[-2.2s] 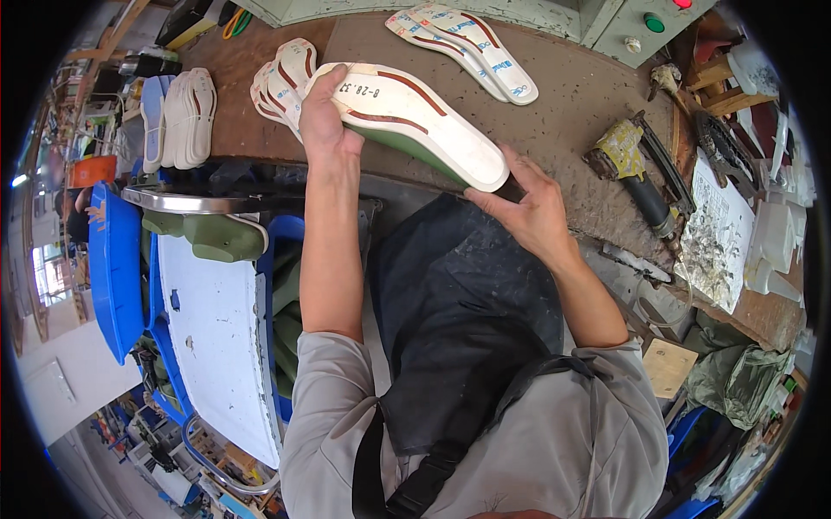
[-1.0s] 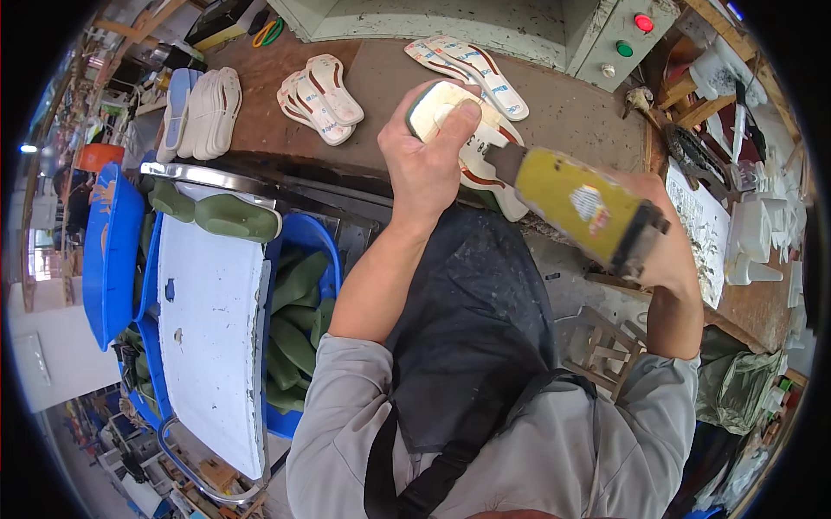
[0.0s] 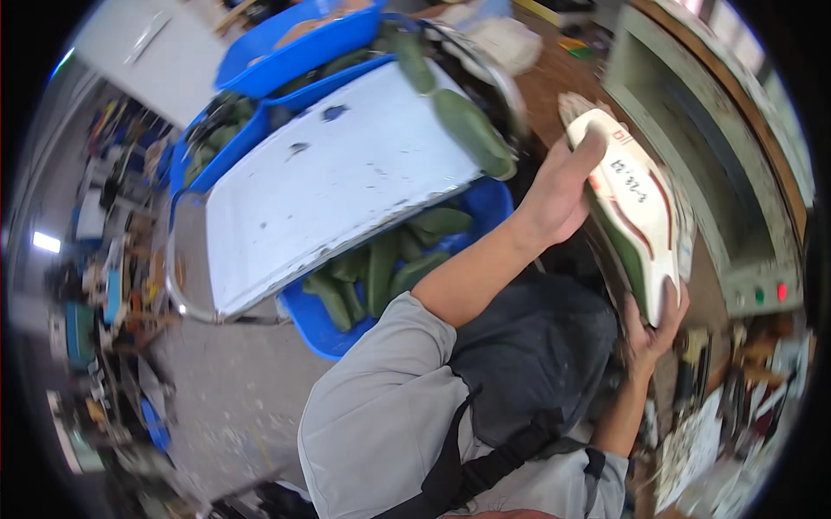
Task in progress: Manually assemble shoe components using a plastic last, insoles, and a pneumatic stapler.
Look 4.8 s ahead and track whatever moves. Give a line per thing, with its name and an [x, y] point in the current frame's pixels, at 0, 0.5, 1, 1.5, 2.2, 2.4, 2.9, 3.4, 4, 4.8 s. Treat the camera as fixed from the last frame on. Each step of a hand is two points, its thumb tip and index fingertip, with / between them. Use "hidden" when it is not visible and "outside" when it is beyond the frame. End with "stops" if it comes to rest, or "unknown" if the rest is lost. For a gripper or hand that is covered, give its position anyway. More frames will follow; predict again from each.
green plastic shoe last: [621, 249] [381, 78] stops
green plastic shoe last: hidden hidden hidden hidden [459, 247] [525, 215] [656, 223] [650, 206] [658, 202] [638, 228]
white insole with blue print: [682, 226] [682, 226] [682, 226] [682, 226] [678, 211] [680, 204] [718, 228] [672, 230] [671, 234] [654, 219]
left hand: [591, 144]/[614, 124] [403, 87]/[385, 89] [431, 100]/[414, 81] [442, 215]/[446, 201] [445, 246]/[439, 231] [506, 181]/[496, 164] [654, 172]/[650, 164] [673, 197]/[676, 187] [687, 237]/[682, 202] [650, 163]/[649, 162]
right hand: [626, 302]/[666, 273] [619, 245]/[634, 232] [630, 257]/[638, 256] [619, 244]/[627, 241] [664, 227]/[691, 224] [665, 225]/[692, 221] [698, 234]/[703, 241] [632, 268]/[678, 254] [626, 280]/[679, 263] [634, 286]/[668, 281]

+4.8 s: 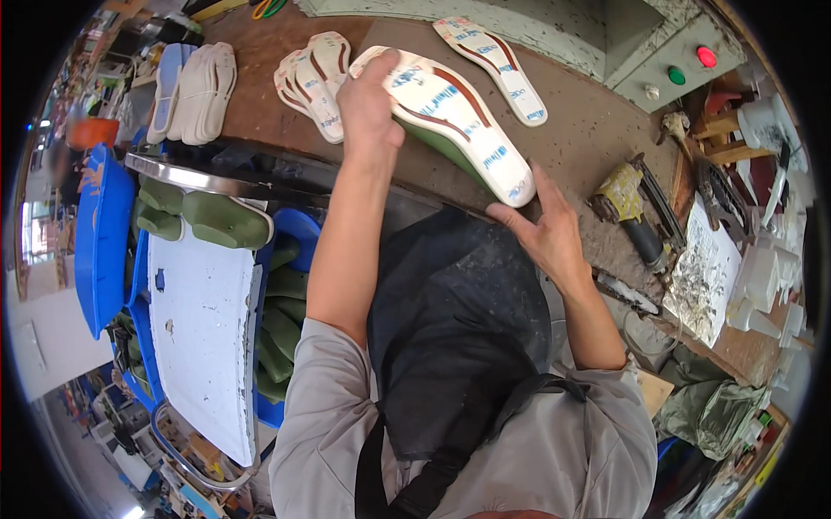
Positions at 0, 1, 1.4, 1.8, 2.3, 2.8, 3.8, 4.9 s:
yellow pneumatic stapler: [632, 204] [632, 198] [672, 252] [612, 223] [635, 217] stops
green plastic shoe last: [439, 145] [490, 185] [509, 230] [509, 216] [408, 264] [175, 299] [158, 248] [158, 248]
white insole with blue print: [448, 119] [509, 141] [550, 206] [554, 207] [381, 290] [194, 384] hidden hidden
green plastic shoe last: hidden hidden hidden hidden hidden hidden [324, 308] [352, 234]
left hand: [394, 55]/[397, 51] [463, 60]/[457, 55] [530, 107]/[510, 83] [535, 116]/[511, 88] [317, 139]/[343, 116] [239, 332]/[196, 273] [333, 316]/[319, 304] [257, 202]/[278, 164]
right hand: [493, 207]/[540, 157] [622, 228]/[653, 194] [643, 298]/[667, 234] [619, 268]/[627, 203] [590, 253]/[632, 193] [331, 307]/[312, 230] [467, 157]/[486, 127] [382, 136]/[412, 87]

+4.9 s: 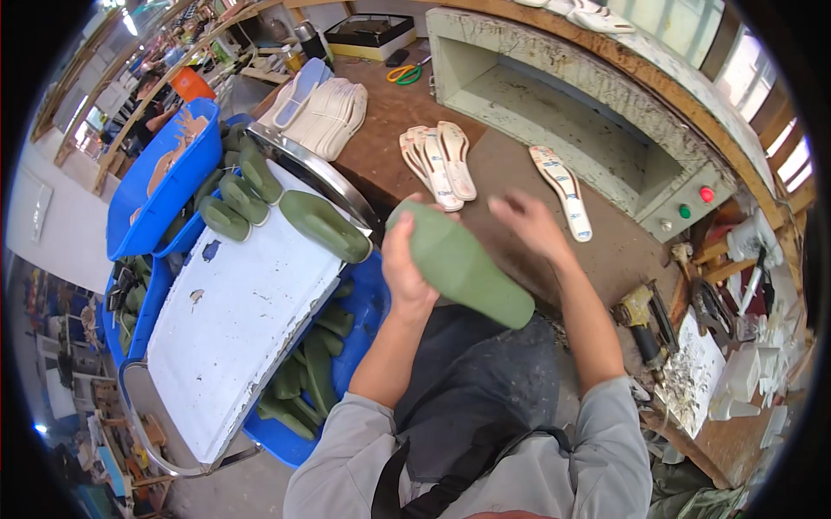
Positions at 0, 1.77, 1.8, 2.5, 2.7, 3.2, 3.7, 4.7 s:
yellow pneumatic stapler: [640, 315] [640, 315] [640, 315] [640, 315] [640, 315] [640, 315] [640, 315] [617, 324]
green plastic shoe last: [461, 266] [505, 207] [503, 207] [497, 214] [497, 207] [502, 247] [509, 252] [545, 220]
white insole with red print: [456, 158] [525, 247] [524, 247] [518, 256] [518, 253] [501, 228] [504, 230] [548, 257]
left hand: [404, 215]/[422, 198] [541, 216]/[530, 184] [541, 218]/[529, 184] [544, 229]/[529, 192] [539, 220]/[528, 192] [490, 167]/[494, 163] [500, 168]/[501, 161] [579, 236]/[573, 207]
right hand: [484, 213]/[505, 187] [513, 294]/[560, 233] [513, 295]/[559, 233] [510, 297]/[556, 236] [513, 293]/[560, 232] [539, 293]/[563, 259] [540, 299]/[565, 269] [618, 349]/[631, 304]

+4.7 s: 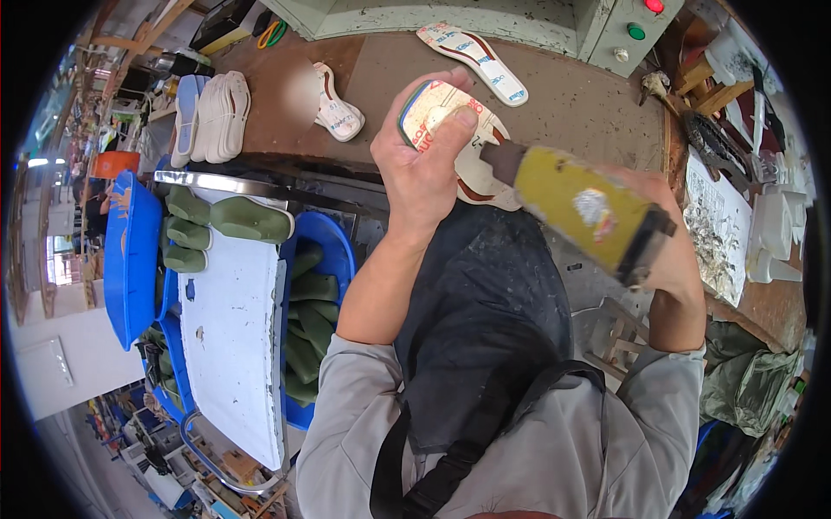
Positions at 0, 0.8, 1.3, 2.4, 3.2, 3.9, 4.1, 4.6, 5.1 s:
yellow pneumatic stapler: [584, 208] [610, 178] [620, 168] stops
green plastic shoe last: [415, 110] [385, 227] [234, 280] [237, 263] stops
white insole with red print: [467, 145] [392, 191] hidden hidden hidden hidden hidden hidden hidden
green plastic shoe last: hidden hidden hidden [316, 328] [412, 127] [361, 209] [330, 230] [358, 182] [374, 128]
white insole with red and blue print: [335, 106] [335, 106] [335, 106] [335, 106] [335, 106] [321, 93] [331, 86] [396, 6] [412, 124]
left hand: [470, 109]/[452, 76] [301, 156]/[320, 136] [243, 274]/[229, 266] [330, 337]/[322, 333] [383, 116]/[375, 104] [337, 201]/[329, 176] [296, 219]/[290, 191] [308, 151]/[302, 126] [375, 86]/[376, 72]
right hand: [595, 242]/[594, 176] [552, 217]/[582, 142] [350, 271]/[340, 237] [476, 122]/[481, 115] outside [340, 118]/[352, 87] [354, 105]/[358, 73] [429, 50]/[436, 23] [463, 195]/[475, 133]

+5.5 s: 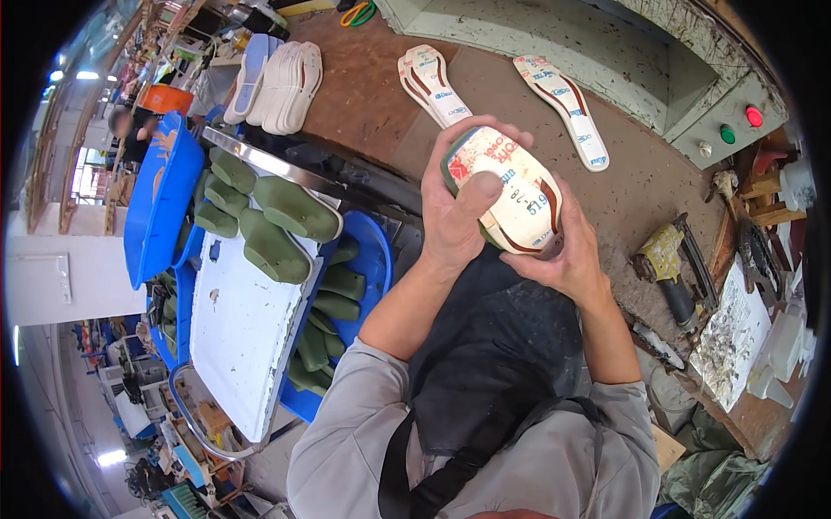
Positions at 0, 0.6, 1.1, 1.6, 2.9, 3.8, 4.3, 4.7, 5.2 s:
yellow pneumatic stapler: [667, 261] [667, 261] [667, 261] [667, 261] [626, 303] [669, 261] stops
green plastic shoe last: [457, 162] [459, 157] [473, 208] [479, 197] [499, 170] [399, 245] [270, 272] [263, 287] [263, 287]
white insole with red and blue print: [509, 191] [505, 197] [494, 173] [491, 168] [546, 220] [417, 231] hidden hidden hidden
left hand: [497, 167]/[488, 115] [513, 192]/[492, 129] [472, 123]/[474, 106] [439, 101]/[449, 90] [558, 183]/[548, 141] [315, 356]/[307, 224] [261, 262]/[258, 271] [361, 328]/[347, 318] [335, 313]/[323, 308]
right hand: [505, 259]/[551, 171] [502, 263]/[553, 178] [511, 263]/[566, 171] [539, 247]/[564, 200] [615, 336]/[629, 274] [478, 321]/[481, 255] [493, 208]/[499, 179] [517, 189]/[523, 174] [526, 191]/[523, 180]

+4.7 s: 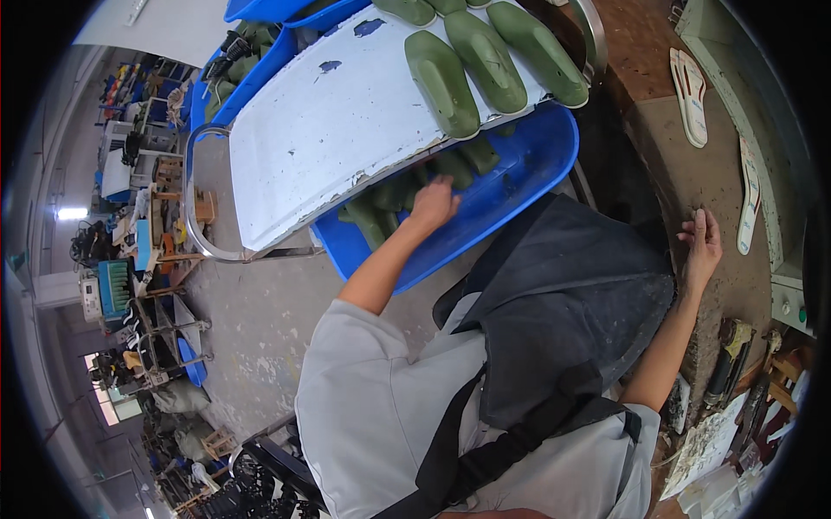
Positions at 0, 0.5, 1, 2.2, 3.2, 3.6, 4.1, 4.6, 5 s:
yellow pneumatic stapler: [734, 354] [734, 354] [734, 354] [734, 354] [734, 354] [734, 354] [734, 354] [731, 336] [763, 387]
green plastic shoe last: hidden hidden [439, 150] [721, 169] [733, 166] [706, 195] [701, 207] [705, 207] [729, 259]
white insole with blue logos: [691, 96] [691, 96] [688, 87] [737, 204] [751, 218] [737, 193] [726, 197] [732, 208] [763, 265]
left hand: [467, 202]/[458, 183] [440, 170]/[430, 158] [445, 157]/[439, 133] [738, 131]/[739, 137] [759, 221]/[758, 178] [737, 155]/[738, 145] [729, 129]/[728, 125] [750, 157]/[749, 140] [771, 240]/[775, 217]
right hand: [698, 212]/[699, 206] [702, 220]/[698, 210] [681, 115]/[700, 115] [704, 256]/[735, 244] [693, 246]/[753, 230] [692, 254]/[742, 231] [695, 267]/[722, 260] [710, 348]/[736, 352] [738, 376]/[749, 366]

